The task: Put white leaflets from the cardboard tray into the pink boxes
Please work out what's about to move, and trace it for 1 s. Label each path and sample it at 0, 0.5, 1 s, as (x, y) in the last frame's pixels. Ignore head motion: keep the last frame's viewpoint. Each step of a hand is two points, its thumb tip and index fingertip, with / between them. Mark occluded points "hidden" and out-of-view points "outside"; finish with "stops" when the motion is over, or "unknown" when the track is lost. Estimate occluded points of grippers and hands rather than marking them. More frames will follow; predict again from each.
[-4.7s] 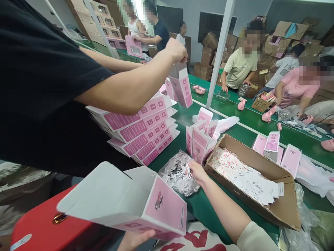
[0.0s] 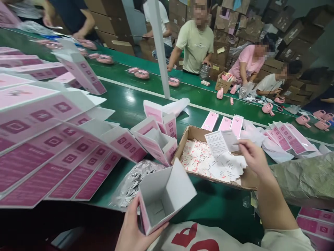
pink product box: (163, 197) (174, 206) (107, 250)
white leaflet: (222, 142) (186, 203) (128, 215)
left hand: (161, 216)/(139, 193) (164, 222)/(145, 200) outside
right hand: (236, 144)/(231, 143) (194, 211)/(189, 223) (126, 197)/(129, 202)

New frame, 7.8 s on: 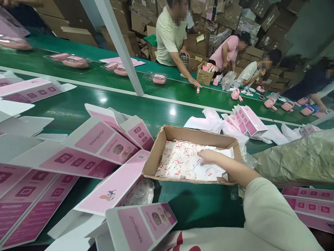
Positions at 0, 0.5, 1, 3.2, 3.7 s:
pink product box: (112, 187) (112, 187) (112, 187) (112, 187) (119, 182)
right hand: (200, 166)/(198, 159) (199, 172)/(199, 161) (215, 146)/(213, 149) (97, 249)/(117, 232) (84, 224)/(88, 221)

